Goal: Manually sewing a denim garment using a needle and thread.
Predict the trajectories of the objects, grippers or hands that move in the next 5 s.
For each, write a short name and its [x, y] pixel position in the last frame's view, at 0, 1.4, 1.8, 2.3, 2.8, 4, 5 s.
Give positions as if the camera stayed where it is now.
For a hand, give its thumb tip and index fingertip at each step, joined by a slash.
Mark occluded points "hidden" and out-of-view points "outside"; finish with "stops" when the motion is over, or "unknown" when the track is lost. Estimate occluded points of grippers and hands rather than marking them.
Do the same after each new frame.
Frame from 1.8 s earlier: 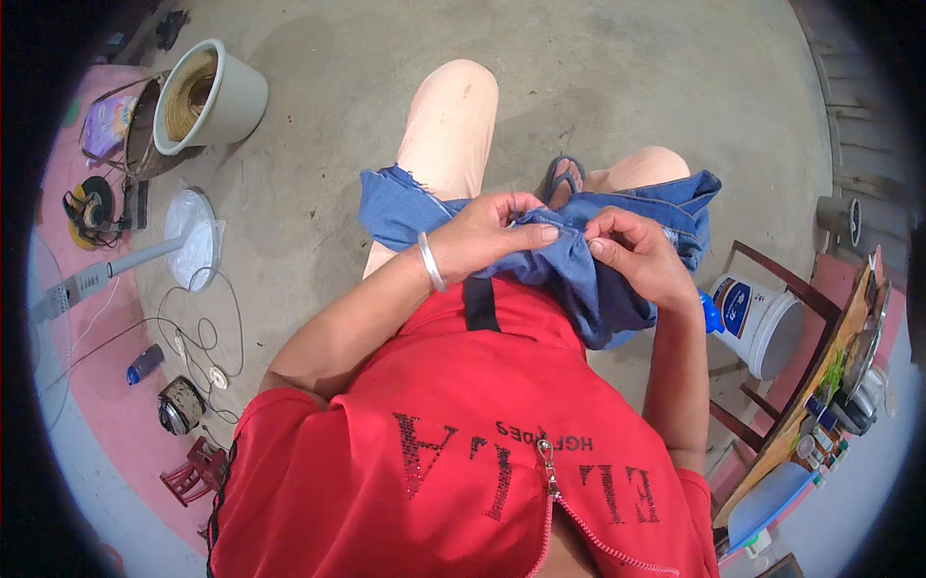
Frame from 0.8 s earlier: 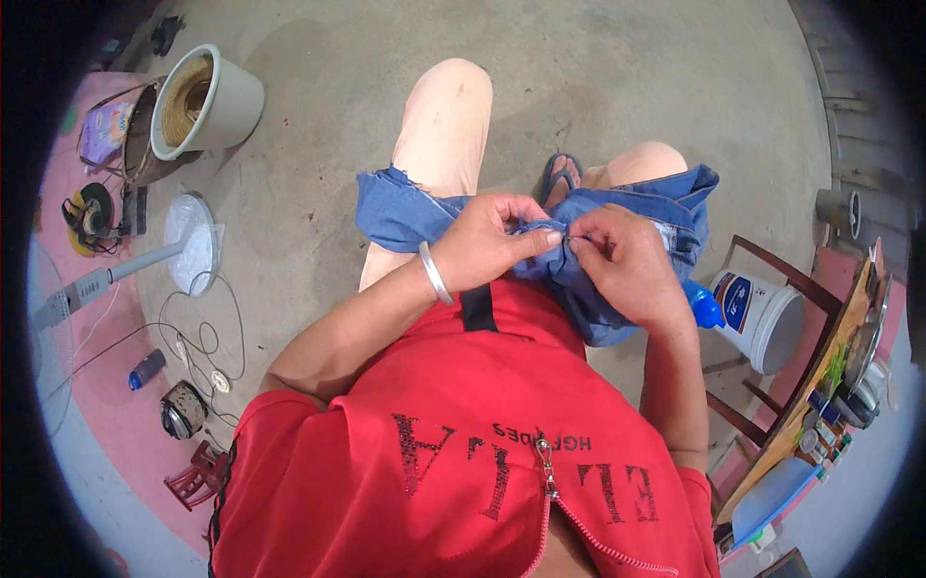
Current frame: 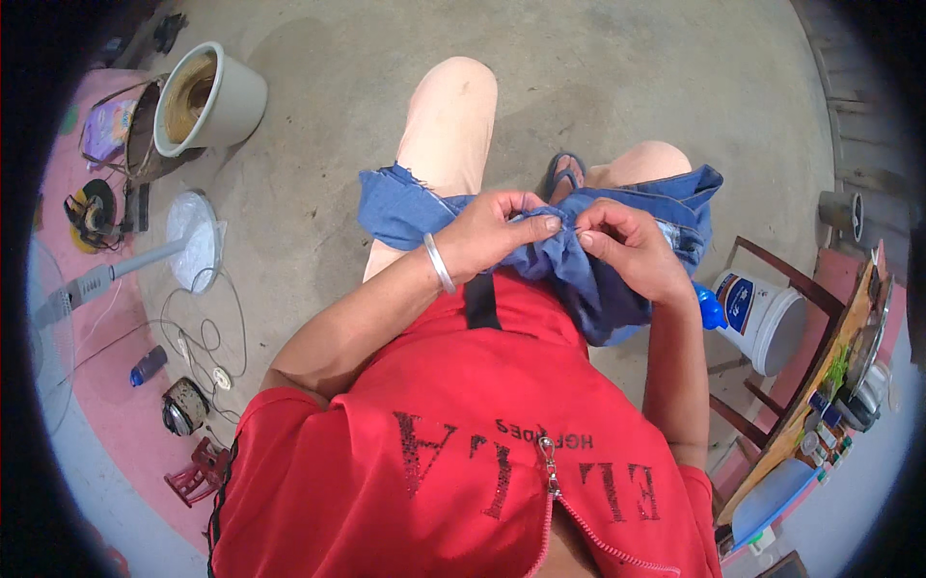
left hand: [554, 227]/[552, 227] [553, 227]/[555, 225] [545, 222]/[549, 215] [552, 228]/[549, 225] [544, 217]/[551, 218] [559, 230]/[556, 231] [534, 214]/[539, 220]
right hand: [583, 242]/[580, 236] [584, 243]/[580, 236] [598, 239]/[594, 233] [587, 237]/[588, 225] [589, 238]/[586, 231] [574, 231]/[576, 216] [818, 248]/[809, 255]

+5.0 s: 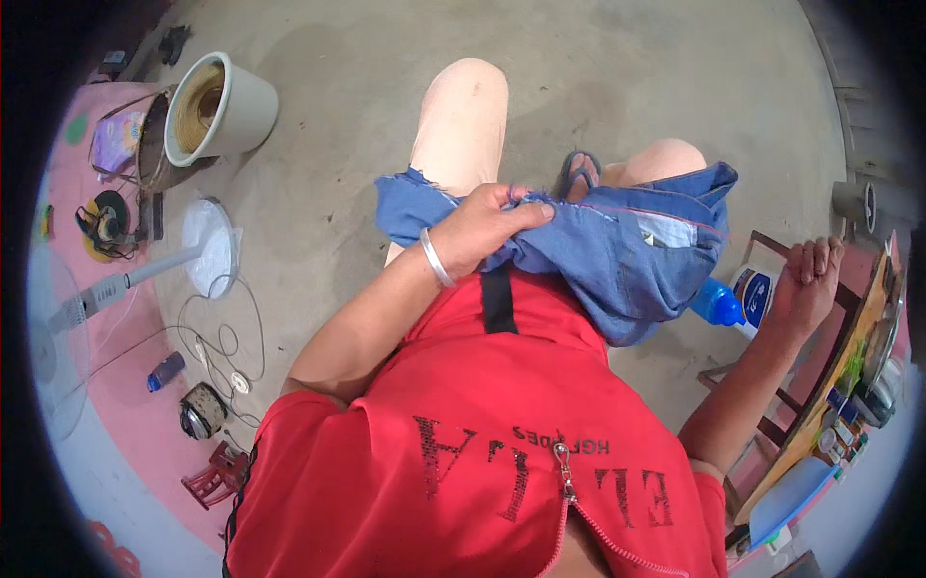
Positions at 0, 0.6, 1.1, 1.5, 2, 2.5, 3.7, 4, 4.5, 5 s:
blue denim garment: [593, 250] [587, 264] [579, 268] [585, 265] stops
sewing needle with thread: hidden [596, 232] [578, 232] [586, 230] [581, 225] [578, 224] [582, 228] [577, 224] [585, 221] [587, 218]
left hand: [550, 214]/[555, 220] [569, 235]/[559, 221] [573, 240]/[565, 231] [568, 229]/[563, 223] [561, 233]/[568, 225] [569, 231]/[569, 222] [560, 223]/[561, 217] stops
right hand: [831, 240]/[823, 247] [627, 243]/[624, 233] [600, 243]/[599, 234] [612, 242]/[609, 234] [601, 246]/[591, 238] [597, 241]/[589, 234] [601, 238]/[594, 232] [591, 236]/[585, 230] [605, 237]/[599, 229] [604, 235]/[601, 228]

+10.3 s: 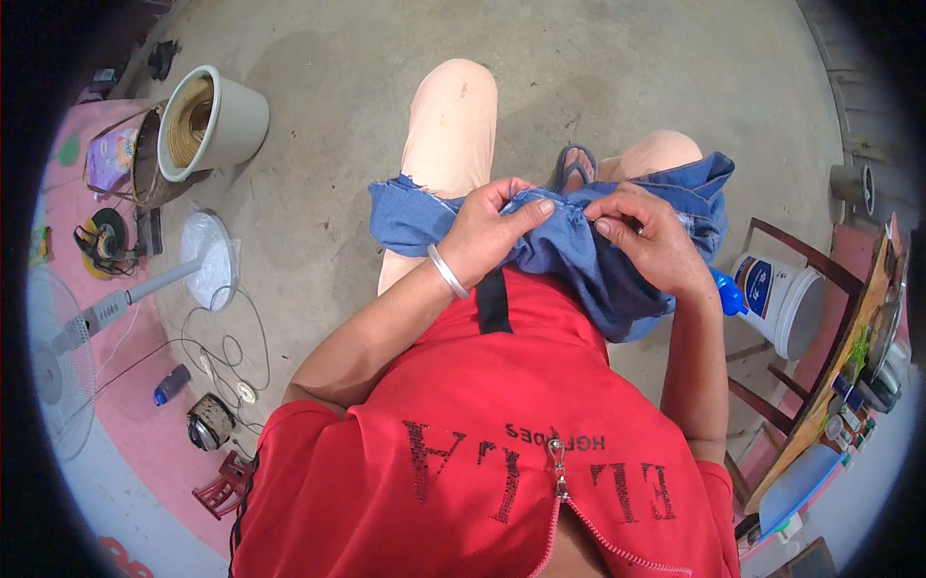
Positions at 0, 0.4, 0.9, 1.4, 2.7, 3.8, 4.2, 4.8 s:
blue denim garment: [580, 253] [580, 255] [581, 253] [575, 258] [663, 240] [584, 248] stops
sewing needle with thread: hidden hidden hidden hidden hidden [632, 210] [647, 187] [675, 193]
left hand: [549, 205]/[547, 203] [552, 209]/[548, 208] [548, 206]/[549, 205] [548, 214]/[553, 213] [569, 228]/[564, 220] [528, 199]/[523, 198] [536, 196]/[533, 193] [544, 203]/[541, 197]
right hand: [603, 227]/[594, 216] [605, 230]/[594, 220] [605, 225]/[596, 216] [580, 231]/[572, 221] [533, 223]/[539, 209] [663, 216]/[654, 202] [667, 207]/[663, 197] [690, 209]/[687, 200]

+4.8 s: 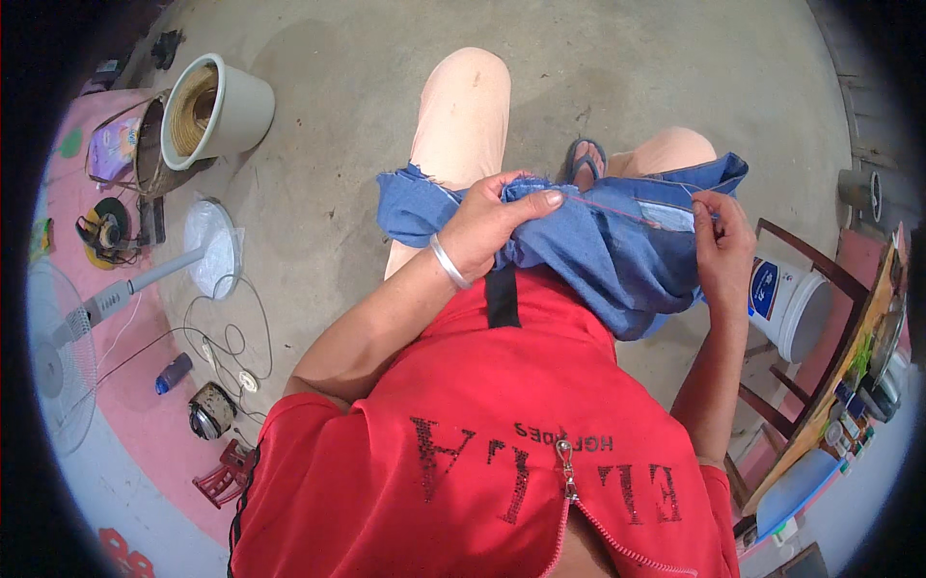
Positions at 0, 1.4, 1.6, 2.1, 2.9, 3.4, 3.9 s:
blue denim garment: [593, 241] [574, 245] [567, 247] [576, 247] stops
sewing needle with thread: [687, 191] [577, 209] [567, 209] [575, 207] [571, 212] [576, 198] [576, 200]
left hand: [556, 197]/[553, 190] [554, 211]/[550, 195] [561, 218]/[556, 207] [557, 205]/[561, 199] [557, 213]/[566, 207] [543, 198]/[551, 197] [550, 202]/[548, 199]
right hand: [702, 207]/[699, 198] [603, 229]/[603, 219] [590, 223]/[590, 214] [606, 220]/[603, 211] [589, 225]/[579, 217] [604, 218]/[592, 208] [598, 220]/[595, 210]

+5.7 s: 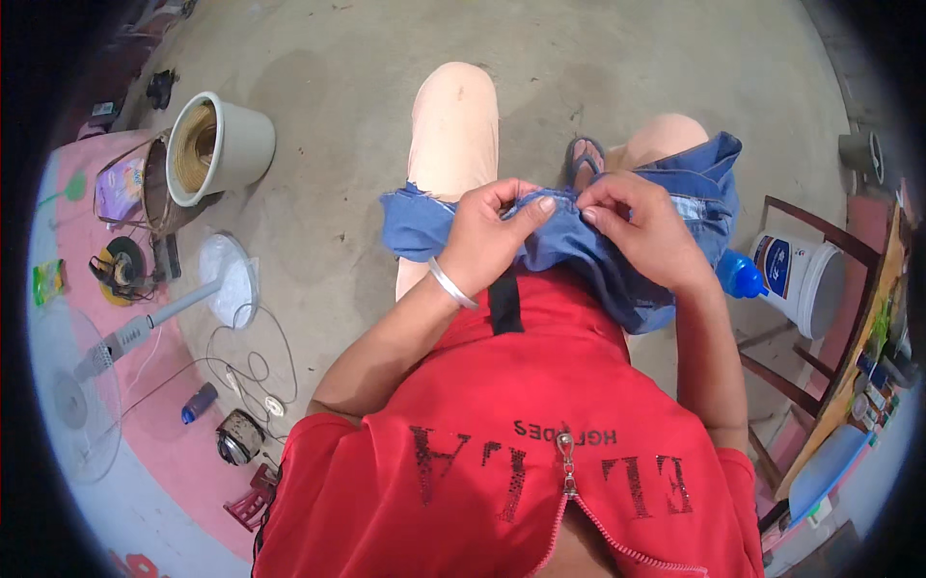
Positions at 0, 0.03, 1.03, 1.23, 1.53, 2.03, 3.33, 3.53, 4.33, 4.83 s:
blue denim garment: [579, 246] [579, 246] [581, 247] [574, 248] [582, 244] [580, 250] [578, 253] [581, 246] [676, 233] [677, 205]
left hand: [553, 207]/[551, 207] [551, 204]/[550, 206] [545, 209]/[540, 204] [556, 219]/[550, 213] [541, 201]/[544, 201] [545, 211]/[545, 207] [547, 209]/[552, 210] [546, 209]/[550, 205] [533, 212]/[534, 213] [525, 206]/[536, 206]
right hand: [589, 214]/[588, 207] [592, 214]/[590, 209] [593, 217]/[588, 210] [581, 213]/[579, 205] [595, 211]/[592, 205] [583, 217]/[582, 214] [573, 219]/[569, 216] [584, 205]/[577, 196] [553, 220]/[562, 207] [555, 216]/[563, 200]

